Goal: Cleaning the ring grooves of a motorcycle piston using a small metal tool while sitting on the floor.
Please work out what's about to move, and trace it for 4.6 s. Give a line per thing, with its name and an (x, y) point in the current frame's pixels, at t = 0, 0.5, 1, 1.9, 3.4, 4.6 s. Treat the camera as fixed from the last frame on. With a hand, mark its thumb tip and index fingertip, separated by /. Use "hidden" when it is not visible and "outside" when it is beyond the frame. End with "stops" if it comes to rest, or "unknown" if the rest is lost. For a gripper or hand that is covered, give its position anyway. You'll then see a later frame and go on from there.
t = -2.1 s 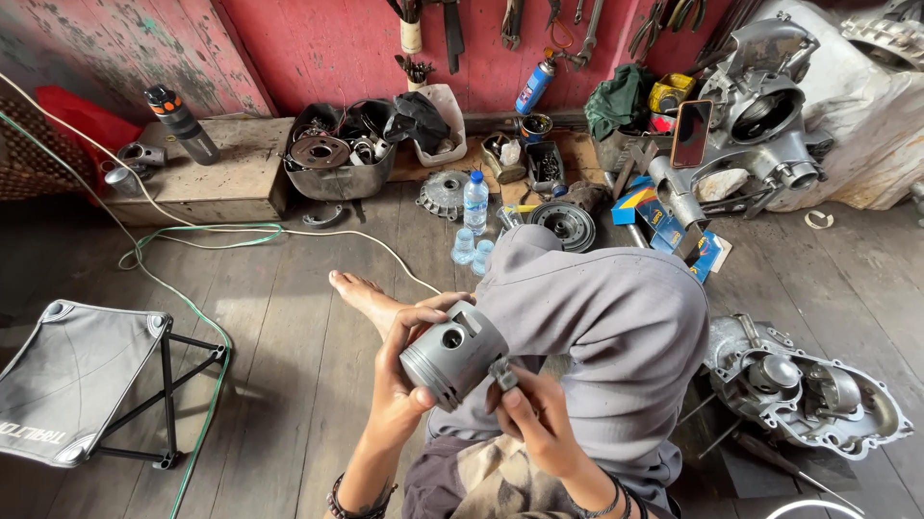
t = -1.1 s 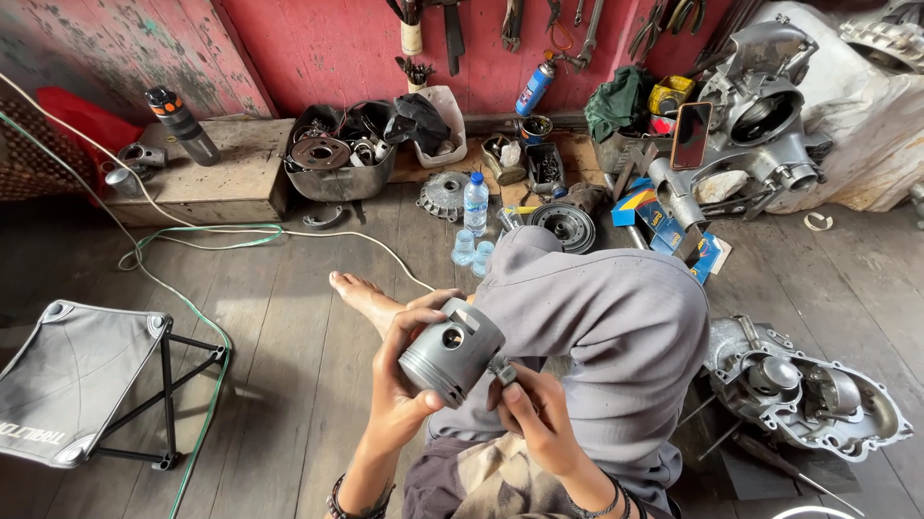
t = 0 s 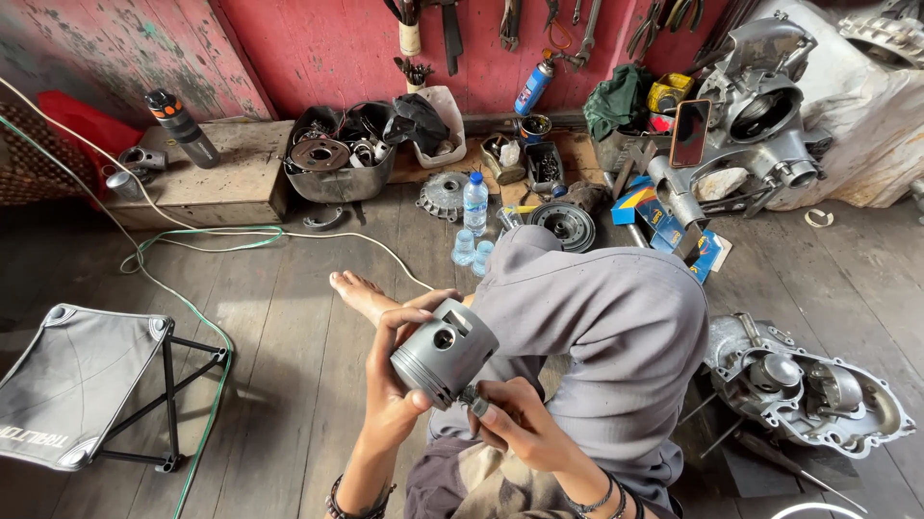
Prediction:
silver motorcycle piston: (445, 353) (443, 355) (452, 367) (459, 376) (421, 390) (444, 373)
dark gray wire brush: (481, 408) (477, 409) (501, 413) (508, 418) (486, 423) (502, 430)
left hand: (435, 400)/(431, 317) (437, 399)/(431, 320) (449, 421)/(442, 332) (450, 421)/(437, 340) (399, 412)/(417, 354) (422, 412)/(451, 306)
right hand: (476, 412)/(480, 436) (474, 416)/(478, 441) (498, 414)/(493, 437) (491, 401)/(493, 425) (482, 425)/(485, 440) (499, 431)/(489, 448)

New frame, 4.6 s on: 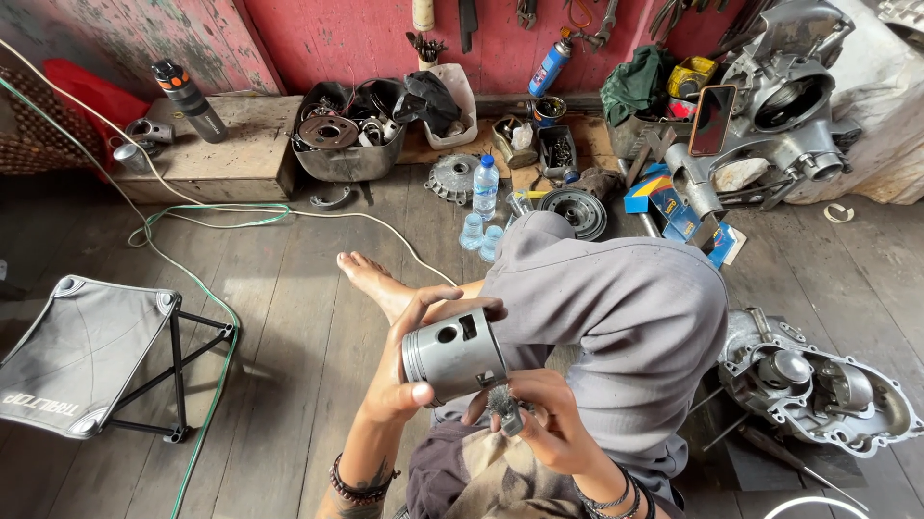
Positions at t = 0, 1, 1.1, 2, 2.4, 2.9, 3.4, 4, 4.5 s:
silver motorcycle piston: (453, 358) (433, 329) (436, 331) (440, 320) (440, 325) (440, 327) (448, 329) (458, 327) (461, 336)
dark gray wire brush: (510, 417) (477, 369) (484, 372) (488, 360) (490, 359) (500, 358) (503, 367) (508, 364) (528, 360)
left hand: (431, 397)/(461, 290) (377, 307)/(434, 282) (374, 316)/(433, 280) (380, 313)/(455, 298) (407, 352)/(446, 283) (412, 361)/(453, 281) (408, 354)/(466, 286) (413, 346)/(467, 295) (434, 371)/(468, 292)
right hand: (507, 417)/(496, 434) (477, 372)/(468, 388) (480, 371)/(470, 386) (489, 358)/(476, 391) (489, 368)/(479, 392) (498, 366)/(486, 388) (497, 376)/(491, 394) (503, 376)/(496, 394) (521, 372)/(509, 391)

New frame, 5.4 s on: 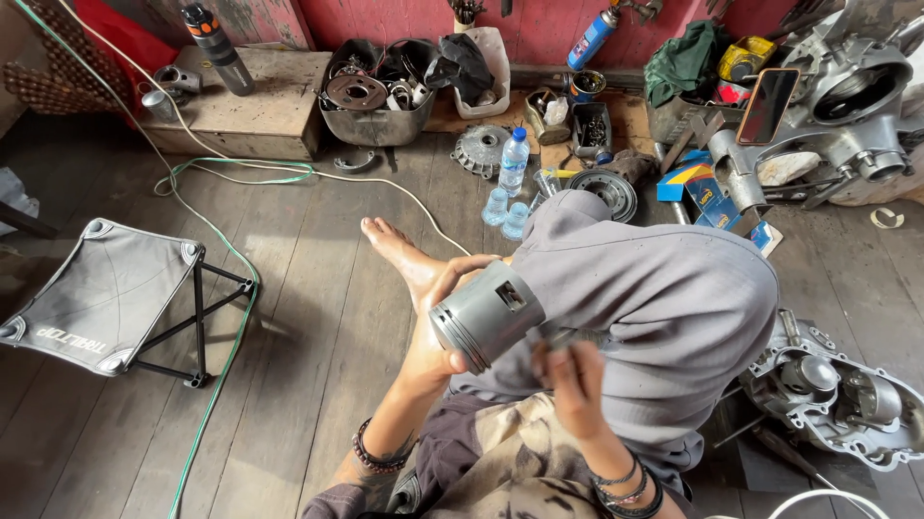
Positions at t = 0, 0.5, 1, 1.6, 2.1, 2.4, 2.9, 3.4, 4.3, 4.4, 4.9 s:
silver motorcycle piston: (487, 316) (493, 318) (492, 325) (487, 357) (489, 359) (491, 361) (499, 363) (506, 353) stops
dark gray wire brush: (560, 346) (550, 349) (564, 345) (570, 371) (551, 390) (553, 394) (567, 383) (577, 371) (579, 362) (565, 387) (577, 376)
left hand: (471, 366)/(493, 261) (488, 376)/(497, 259) (488, 395)/(495, 266) (503, 433)/(510, 292) (512, 425)/(508, 293) (511, 422)/(511, 299) (518, 412)/(522, 304) (523, 398)/(523, 297) (520, 391)/(523, 296) (521, 389)/(518, 291) (520, 394)/(522, 298)
right hand: (552, 353)/(540, 373) (542, 363)/(526, 374) (559, 354)/(538, 363) (563, 372)/(567, 375) (551, 393)/(553, 393) (553, 397)/(555, 395) (564, 385)/(573, 390) (573, 375)/(580, 380) (578, 368)/(586, 373) (554, 392)/(564, 399) (566, 378)/(577, 385)

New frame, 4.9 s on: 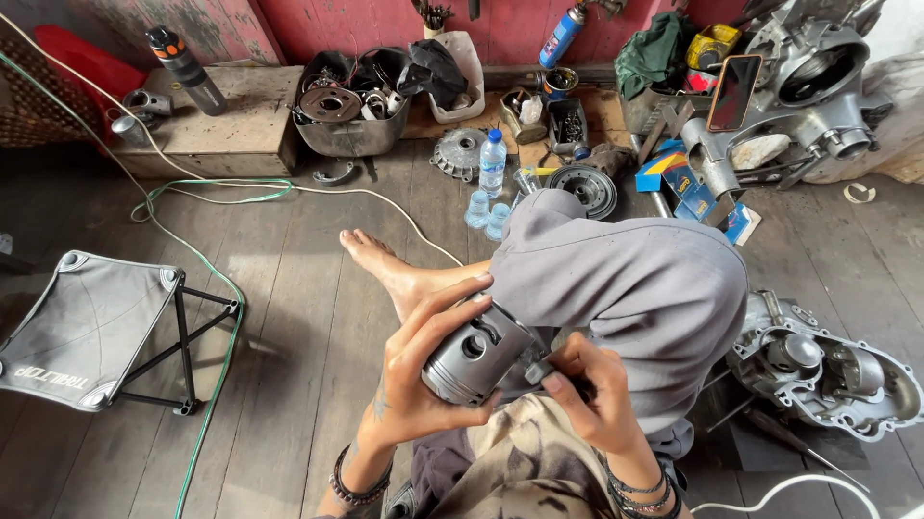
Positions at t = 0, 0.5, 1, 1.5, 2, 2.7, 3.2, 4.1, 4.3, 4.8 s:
silver motorcycle piston: (479, 356) (493, 355) (499, 354) (502, 363) (475, 357) (416, 424) (399, 445) (413, 454) stops
dark gray wire brush: (556, 376) (537, 399) (545, 390) (564, 367) (602, 353) (571, 418) (548, 424) (570, 421) (571, 420) (552, 423)
left hand: (498, 399)/(491, 303) (507, 393)/(506, 302) (504, 387)/(507, 300) (502, 394)/(513, 321) (477, 407)/(459, 314) (367, 421)/(450, 388) (353, 492)/(449, 422) (373, 507)/(465, 431) (371, 505)/(464, 430) (365, 497)/(458, 426)
right hand: (546, 379)/(557, 385) (559, 369)/(567, 373) (535, 397)/(548, 400) (561, 369)/(569, 371) (594, 362)/(609, 342) (554, 427)/(565, 405) (530, 429)/(529, 413) (551, 439)/(551, 422) (550, 446)/(549, 427) (532, 428)/(535, 413)

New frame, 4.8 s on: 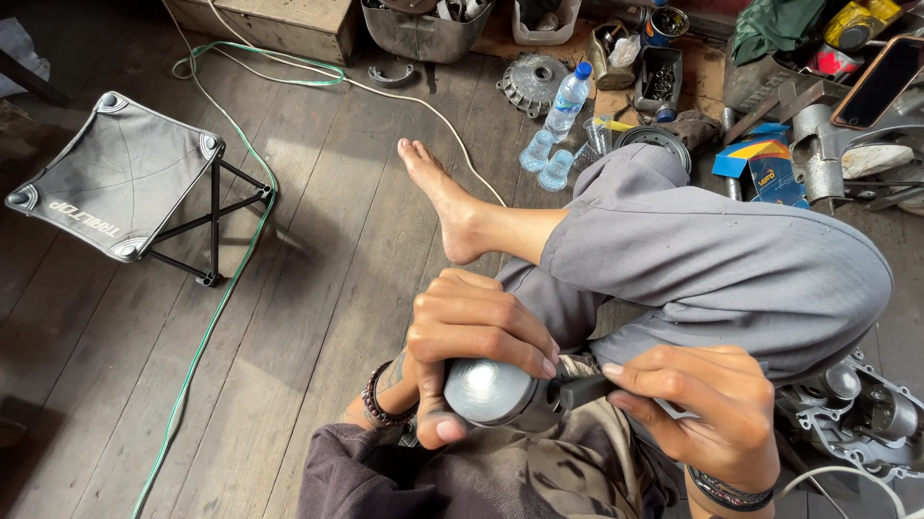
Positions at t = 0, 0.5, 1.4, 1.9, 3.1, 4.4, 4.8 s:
silver motorcycle piston: (502, 389) (508, 380) (503, 373) (518, 337) (497, 220) (527, 241) (512, 240)
dark gray wire brush: (632, 395) (642, 386) (634, 404) hidden (728, 292) (722, 310) (721, 304)
left hand: (456, 433)/(548, 376) (457, 402)/(540, 353) (440, 400)/(531, 345) (455, 376)/(504, 279) (447, 193)/(509, 173) (490, 241)/(532, 216) (477, 248)/(502, 212)
right hand: (606, 394)/(616, 380) (614, 383)/(628, 370) (606, 409)/(612, 393) (578, 358)/(555, 348) (707, 291)/(663, 260) (686, 317)/(692, 297) (682, 309)/(691, 292)

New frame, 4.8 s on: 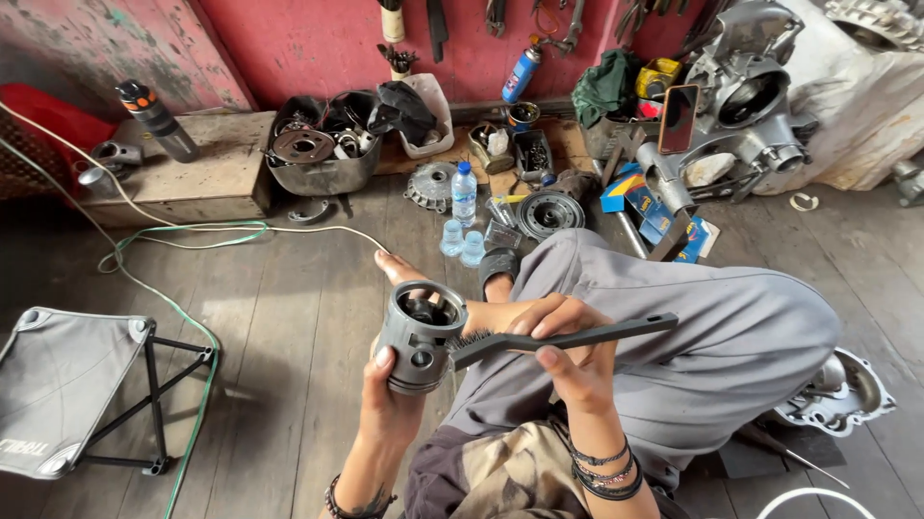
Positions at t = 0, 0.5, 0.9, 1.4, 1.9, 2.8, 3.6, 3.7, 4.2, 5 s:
silver motorcycle piston: (419, 336) (422, 337) (420, 356) (414, 360) (410, 376) (409, 373) (405, 371) (401, 374) (410, 369) (425, 359)
dark gray wire brush: (564, 339) (544, 360) (538, 348) (535, 360) (546, 358) (521, 384) (523, 375) (543, 353) (518, 383) (546, 352)
left hand: (386, 354)/(406, 315) (416, 382)/(416, 305) (392, 371)/(420, 291) (387, 367)/(419, 289) (389, 363)/(423, 289) (391, 361)/(433, 289) (386, 362)/(436, 293) (382, 362)/(433, 291) (389, 357)/(441, 291) (384, 378)/(448, 303)
right hand: (537, 353)/(543, 337) (521, 380)/(523, 359) (524, 371)/(548, 331) (517, 381)/(528, 354) (531, 374)/(540, 356) (499, 407)/(508, 385) (505, 400)/(511, 377) (529, 370)/(537, 353) (501, 408)/(510, 384) (538, 372)/(547, 349)

